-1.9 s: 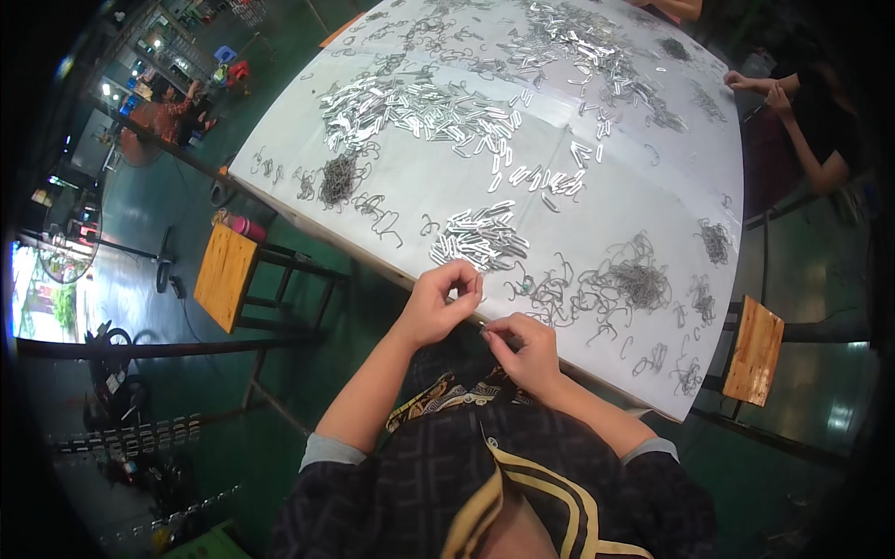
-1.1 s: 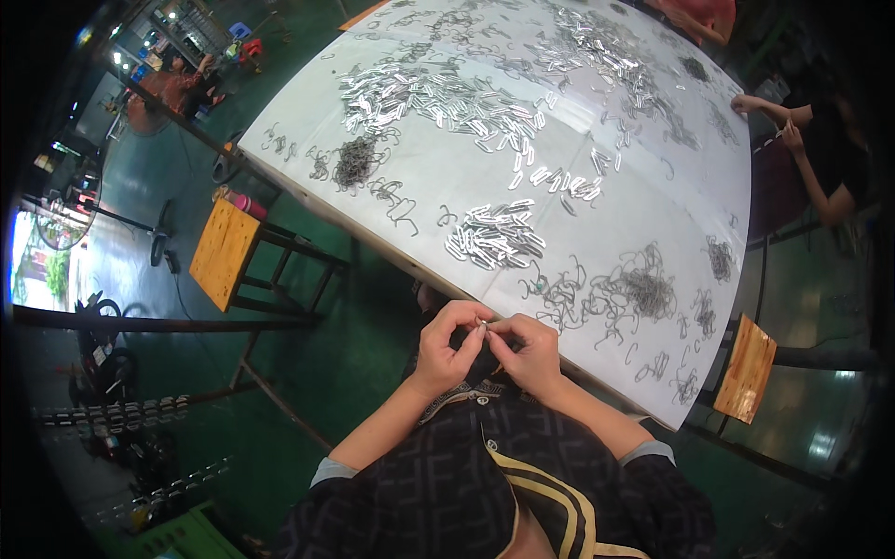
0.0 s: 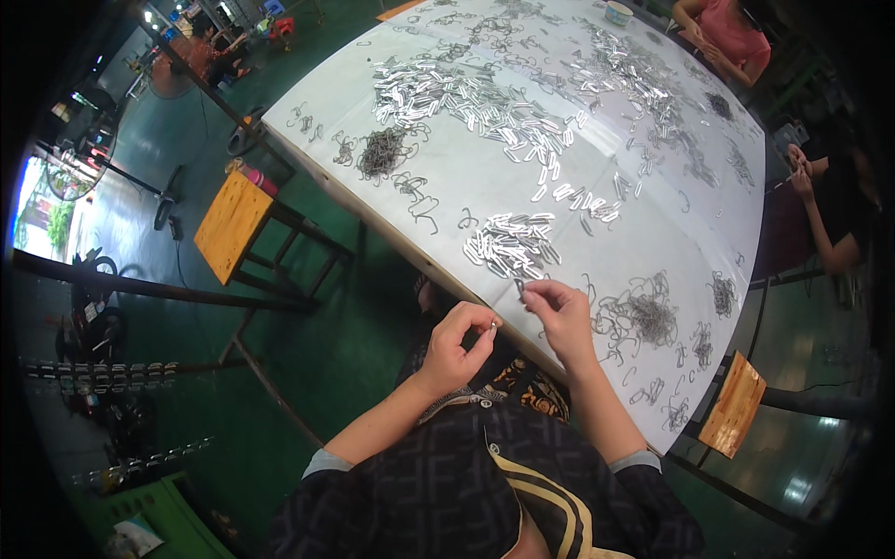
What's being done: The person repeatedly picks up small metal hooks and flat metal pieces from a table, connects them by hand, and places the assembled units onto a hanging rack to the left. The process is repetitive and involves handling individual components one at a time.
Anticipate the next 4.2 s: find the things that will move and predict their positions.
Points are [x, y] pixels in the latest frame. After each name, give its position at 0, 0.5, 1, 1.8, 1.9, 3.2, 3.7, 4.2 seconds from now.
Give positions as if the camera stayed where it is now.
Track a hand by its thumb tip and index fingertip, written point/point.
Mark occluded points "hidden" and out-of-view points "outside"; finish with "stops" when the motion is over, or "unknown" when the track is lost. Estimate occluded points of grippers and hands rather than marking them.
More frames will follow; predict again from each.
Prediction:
small stack of flat metal pieces and hooks: [494, 326] [497, 321] [494, 318] [485, 337] [484, 341] [483, 349] [480, 350] [474, 356]
flat silver metal piece: [520, 288] [500, 311] [495, 317] hidden hidden hidden hidden hidden
left hand: [489, 329]/[489, 326] [492, 334]/[490, 329] [474, 320]/[479, 308] [525, 272]/[530, 263] [536, 265]/[540, 259] [411, 210]/[404, 210] [452, 215]/[452, 213] [576, 293]/[581, 291]
right hand: [526, 295]/[524, 288] [504, 320]/[504, 312] [504, 324]/[506, 318] [493, 348]/[496, 340] [492, 351]/[495, 344] [493, 357]/[494, 351] [490, 357]/[491, 351] [485, 365]/[487, 360]

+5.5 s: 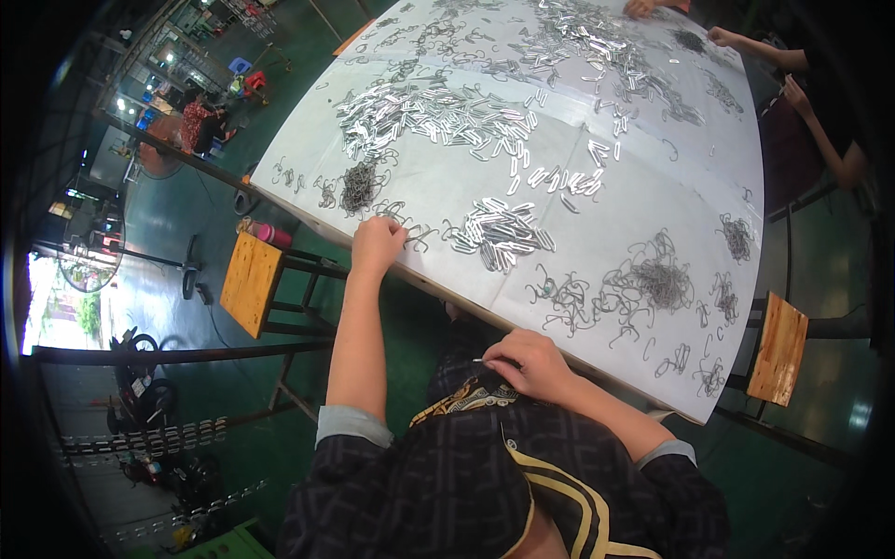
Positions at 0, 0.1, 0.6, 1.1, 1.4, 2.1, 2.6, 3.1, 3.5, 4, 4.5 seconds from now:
left hand: [402, 232]/[396, 232] [404, 230]/[400, 227] [414, 233]/[412, 233] [415, 233]/[413, 233] [425, 231]/[424, 230] [418, 219]/[417, 219] [423, 222]/[422, 222] [427, 215]/[423, 212] [398, 226]/[407, 224] [415, 243]/[409, 240] [451, 234]/[452, 225]

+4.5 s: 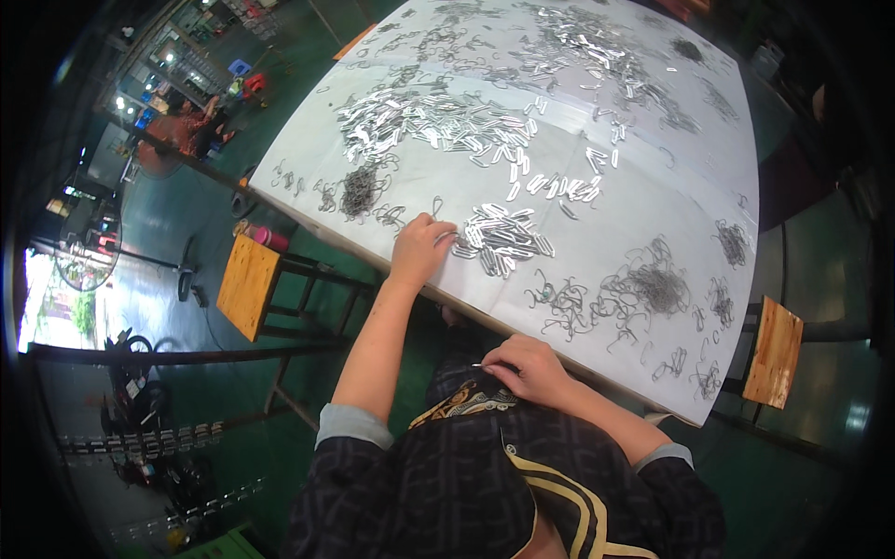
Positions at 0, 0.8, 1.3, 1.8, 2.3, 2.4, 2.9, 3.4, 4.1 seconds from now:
small stack of flat metal pieces and hooks: [478, 365] [481, 368] [483, 365] [484, 358] [488, 341] [490, 338] [480, 336] [490, 341] [506, 332]
flat silver metal piece: hidden hidden hidden hidden hidden hidden hidden [549, 244] [512, 316]
small wire hook: hidden hidden hidden [514, 281] [482, 333] [485, 335] hidden hidden hidden
left hand: [450, 240]/[451, 231] [528, 296]/[531, 291] [551, 299]/[549, 297] [515, 282]/[510, 283] [480, 345]/[476, 343] [480, 342]/[476, 339] [478, 337]/[478, 333] [485, 342]/[486, 339] [505, 342]/[497, 336]
right hand: [490, 371]/[489, 365] [492, 373]/[493, 367] [493, 371]/[494, 364] [494, 365]/[495, 359] [498, 350]/[498, 344] [498, 348]/[498, 342] [533, 304]/[533, 301] [557, 250]/[560, 242] [513, 322]/[514, 315]

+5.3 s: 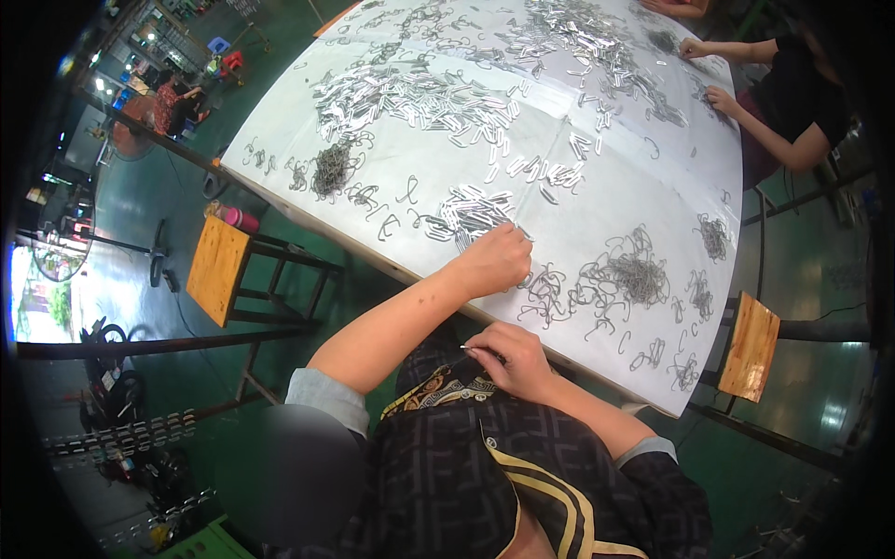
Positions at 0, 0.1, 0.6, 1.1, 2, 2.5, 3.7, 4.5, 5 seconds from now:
small stack of flat metal pieces and hooks: [466, 347] [464, 347] [459, 346] [464, 347] [461, 356] [460, 360] [458, 360] [470, 329] [464, 329]
left hand: [513, 266]/[506, 267] [508, 257]/[504, 258] [383, 246]/[380, 247] [419, 228]/[418, 224] [516, 313]/[511, 305] [518, 305]/[518, 302] [539, 279]/[539, 276] [458, 334]/[455, 332] [460, 329]/[456, 326]
right hand: [474, 352]/[473, 346] [473, 353]/[472, 347] [468, 352]/[468, 346] [472, 352]/[472, 346] [469, 362]/[471, 356] [467, 366]/[470, 359] [467, 364]/[467, 357] [476, 338]/[476, 330] [474, 334]/[475, 326]

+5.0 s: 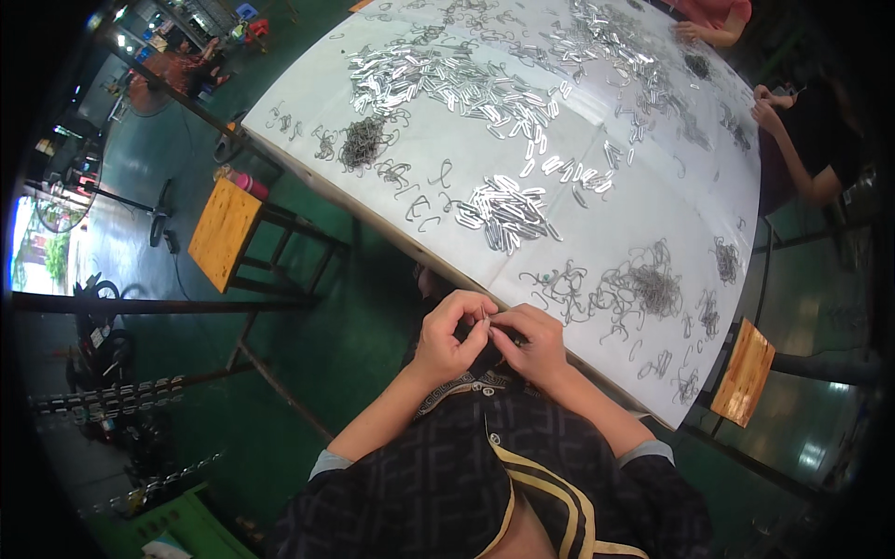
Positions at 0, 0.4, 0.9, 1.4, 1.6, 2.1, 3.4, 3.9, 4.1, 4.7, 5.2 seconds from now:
small stack of flat metal pieces and hooks: [487, 319] [489, 311] [470, 290] [483, 300] [489, 299] [491, 303] [492, 312] [478, 321] [474, 331] [469, 333] [466, 338]
flat silver metal piece: hidden [560, 233] [538, 230] [485, 278] [489, 282] [492, 295] hidden hidden hidden hidden hidden
left hand: [483, 319]/[480, 315] [484, 317]/[489, 307] [464, 291]/[463, 283] [479, 309]/[475, 301] [483, 311]/[479, 303] [480, 317]/[481, 305] [455, 199]/[445, 200] [434, 168]/[432, 171] [432, 180]/[432, 180] [435, 199]/[433, 201] [444, 199]/[441, 198]
right hand: [495, 325]/[497, 317] [560, 238]/[563, 228] [541, 232]/[539, 228] [489, 286]/[487, 278] [493, 289]/[493, 281] [500, 300]/[498, 294] [503, 314]/[505, 309] [487, 330]/[487, 323] [483, 340]/[485, 332] [481, 341]/[481, 334] [477, 346]/[478, 340]

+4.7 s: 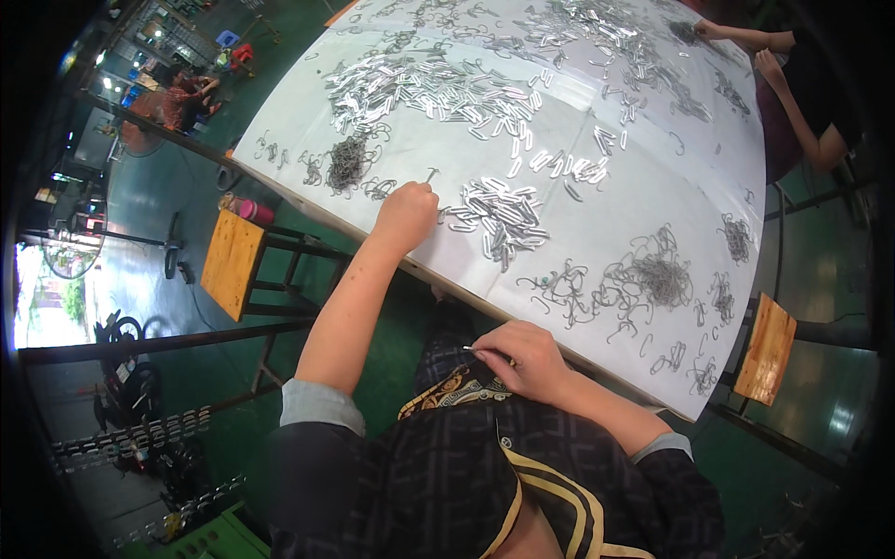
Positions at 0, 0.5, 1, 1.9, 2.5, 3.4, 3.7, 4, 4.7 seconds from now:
left hand: [427, 211]/[425, 214] [436, 210]/[433, 210] [489, 270]/[482, 268] [543, 308]/[538, 303] [389, 220]/[385, 220] [372, 179]/[369, 178] [374, 199]/[373, 198] [370, 181]/[369, 181] [367, 175]/[368, 177]

